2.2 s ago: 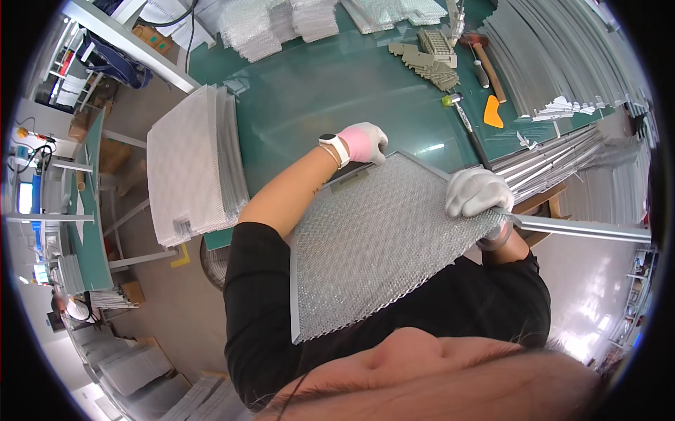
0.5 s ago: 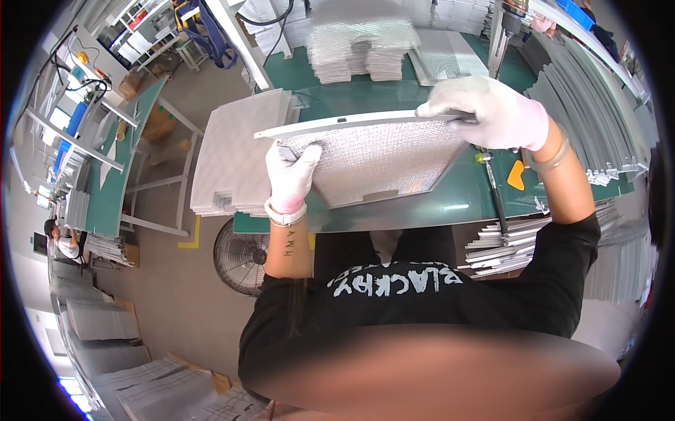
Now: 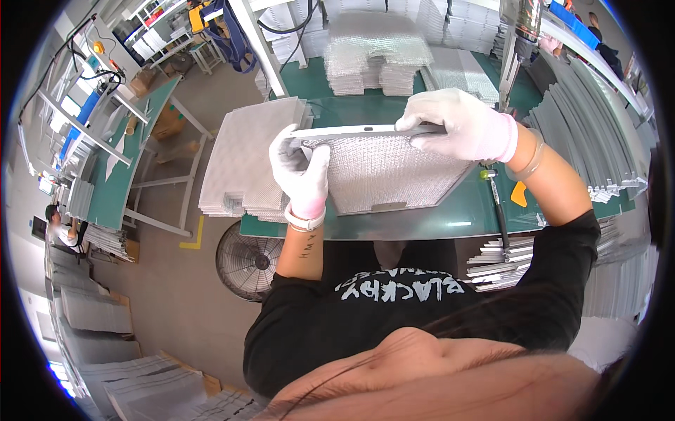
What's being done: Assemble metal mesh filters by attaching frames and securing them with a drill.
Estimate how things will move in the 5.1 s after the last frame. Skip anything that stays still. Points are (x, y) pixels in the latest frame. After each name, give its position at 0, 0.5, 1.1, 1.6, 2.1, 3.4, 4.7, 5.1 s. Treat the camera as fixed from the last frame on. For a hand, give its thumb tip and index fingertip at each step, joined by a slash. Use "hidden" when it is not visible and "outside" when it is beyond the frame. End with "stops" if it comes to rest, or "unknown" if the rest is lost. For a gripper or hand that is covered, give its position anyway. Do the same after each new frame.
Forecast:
aluminium-framed mesh filter: (388, 171) (386, 171) (376, 165) (371, 139) (383, 125) (396, 133) (392, 128) (389, 132)
mallet with yellow-green head and black grip: (497, 206) (497, 206) (497, 206) (491, 201) (552, 150) (494, 187) stops
orange drill with grey screw feeder: (524, 26) (524, 26) (524, 26) (524, 26) (524, 26) (506, 51) (527, 104) (539, 133)
left hand: (325, 148)/(293, 126) (325, 137)/(302, 124) (305, 140)/(289, 122) (460, 163)/(484, 161) (469, 143)/(469, 106) (473, 160)/(464, 156) (474, 170)/(466, 156) (466, 180)/(460, 168)
right hand: (428, 142)/(396, 125) (421, 139)/(380, 123) (430, 136)/(411, 115) (489, 214)/(493, 206) (539, 180)/(555, 137) outside (516, 37)/(493, 33) (515, 50)/(497, 44)

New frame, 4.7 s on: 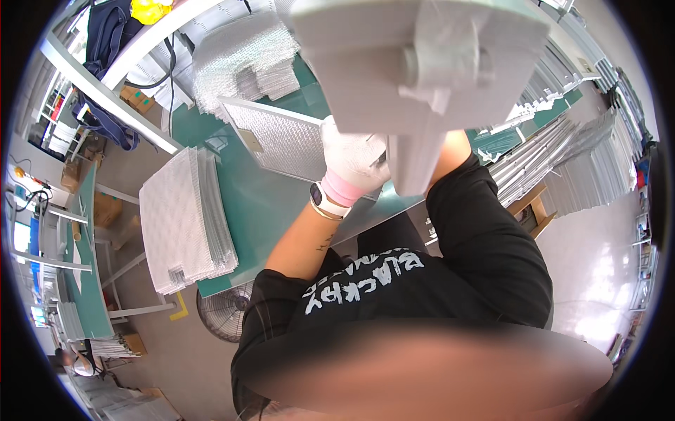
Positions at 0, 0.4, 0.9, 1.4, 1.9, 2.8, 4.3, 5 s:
aluminium-framed mesh filter: (295, 142) (297, 146) (296, 187) (333, 226) (357, 244) (369, 246) (291, 249) (338, 244)
orange drill with grey screw feeder: (422, 63) (451, 92) (359, 37) (338, 49) (314, 104) (287, 181) (360, 158) (339, 70)
left hand: (399, 146)/(385, 135) (397, 156)/(385, 148) (354, 237)/(336, 237) (302, 211)/(289, 192) (344, 235)/(332, 230) (360, 240)/(353, 226) (361, 241)/(352, 221) (337, 205)/(310, 164)
right hand: outside outside/(367, 3) outside outside (346, 17)/(337, 19) (321, 152)/(263, 135) (364, 182)/(314, 142) outside

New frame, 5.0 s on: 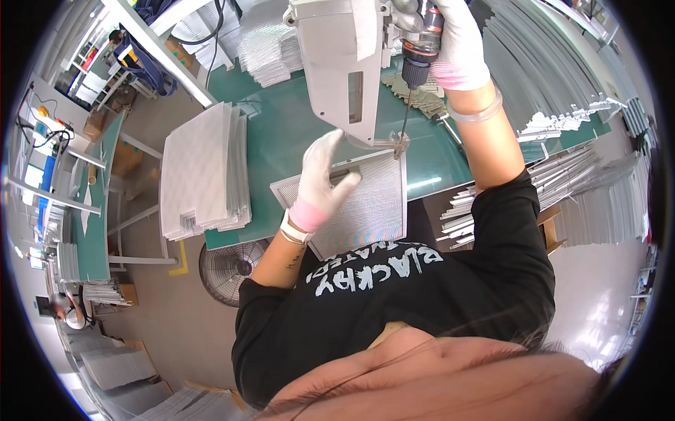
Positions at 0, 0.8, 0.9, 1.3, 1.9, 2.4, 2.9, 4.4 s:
aluminium-framed mesh filter: (353, 208) (364, 208) (364, 208) (364, 208) (364, 208) (364, 208) (364, 208) (434, 182)
orange drill with grey screw feeder: (388, 37) (398, 47) (407, 46) (397, 37) (407, 38) (398, 35) (399, 23) outside
left hand: (357, 174)/(339, 129) (340, 119)/(355, 83) (337, 120)/(356, 80) (314, 136)/(343, 75) (345, 147)/(366, 78) (324, 142)/(349, 71) (348, 146)/(346, 102) (336, 192)/(334, 155)
right hand: outside (440, 2)/outside outside outside outside outside outside (513, 174)/(518, 150)

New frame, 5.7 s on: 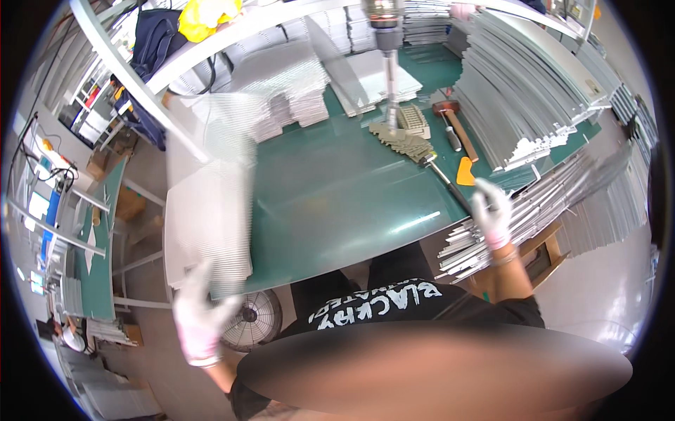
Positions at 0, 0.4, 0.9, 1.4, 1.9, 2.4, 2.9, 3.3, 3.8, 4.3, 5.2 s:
fine notched mesh sheet: (216, 195) (331, 202) (331, 203) (331, 203) (331, 203) (331, 203) (331, 203) (331, 203) (331, 203) (331, 203) hidden
coarse notched mesh sheet: (280, 79) (280, 79) (282, 78) (278, 71) (274, 63) (272, 72) (286, 69) (289, 77) (293, 92) (319, 183) (326, 195)
left hand: (234, 297)/(210, 265) (364, 255)/(349, 242) (260, 104)/(254, 100) (230, 89)/(227, 84) (236, 99)/(224, 91) (244, 118)/(237, 107) (275, 109)/(269, 94) (299, 97)/(287, 84) (299, 95)/(286, 80) (271, 187)/(282, 169) (300, 214)/(274, 194)
right hand: (479, 190)/(478, 177) (364, 213)/(359, 196) (318, 76)/(324, 67) (323, 56)/(330, 32) (314, 63)/(312, 43) (324, 76)/(322, 58) (345, 57)/(340, 47) (333, 51)/(331, 41) (346, 63)/(341, 47) (387, 176)/(385, 161) (376, 215)/(377, 199)

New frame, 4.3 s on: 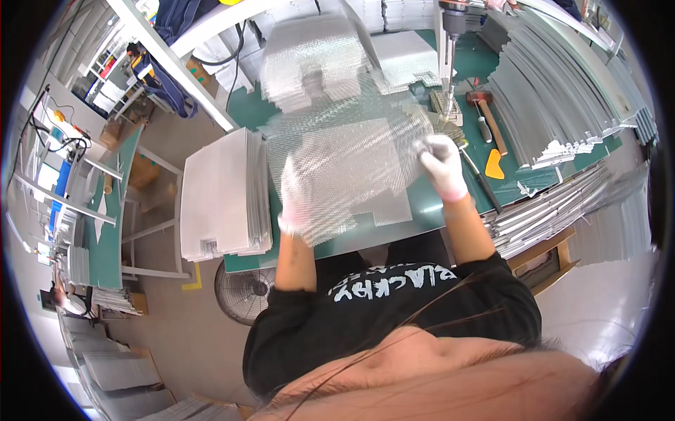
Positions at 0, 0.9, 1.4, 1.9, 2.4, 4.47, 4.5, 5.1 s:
coarse notched mesh sheet: (348, 158) (351, 171) (351, 173) (355, 174) (358, 178) hidden hidden hidden
fine notched mesh sheet: (403, 55) (403, 55) (403, 55) (403, 55) (412, 56) (355, 164) (356, 164) (353, 170)
left hand: (299, 158)/(311, 140) (323, 188)/(298, 165) (322, 189)/(299, 167) (322, 189)/(315, 168) (331, 195)/(319, 176) (335, 210)/(314, 187) stops
right hand: (419, 158)/(418, 142) (401, 197)/(403, 180) (397, 199)/(399, 181) (407, 198)/(408, 185) (372, 38)/(380, 35) (406, 194)/(418, 162) (405, 194)/(417, 163) (397, 196)/(408, 171)

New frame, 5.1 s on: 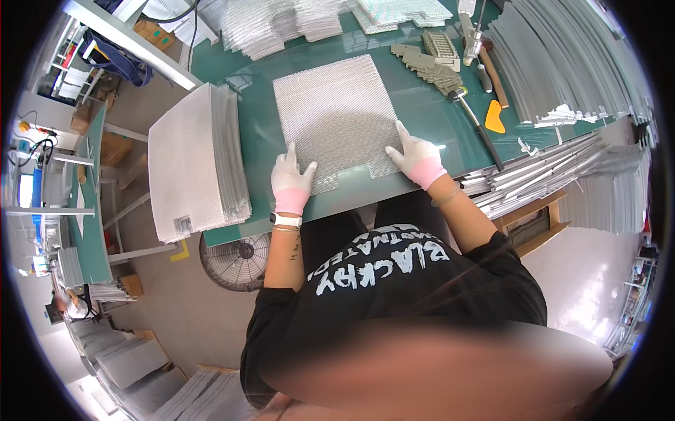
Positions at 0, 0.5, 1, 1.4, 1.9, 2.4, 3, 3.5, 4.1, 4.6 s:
fine notched mesh sheet: (337, 121) (339, 120) (347, 141) (349, 143) (354, 147) (355, 144) (350, 146) (348, 146) (350, 141) (363, 155)
olive plastic handle piece: hidden hidden (408, 54) (375, 219) (381, 210) (383, 208) (373, 209) (371, 214) (375, 209) (401, 207)
left hand: (315, 165)/(293, 143) (315, 165)/(304, 138) (354, 227)/(354, 227) (345, 207)/(357, 206) (356, 215)/(367, 214) (332, 211)/(339, 215) (366, 212)/(373, 209) (363, 213)/(369, 209) (368, 203)/(371, 185) (393, 193)/(400, 169)
right hand: (389, 149)/(401, 121) (412, 97)/(416, 85) (408, 66)/(415, 57) (382, 214)/(382, 214) (383, 207)/(383, 214) (383, 205)/(384, 213) (387, 198)/(385, 206) (390, 195)/(391, 208) (377, 207)/(368, 218) (402, 196)/(396, 199)

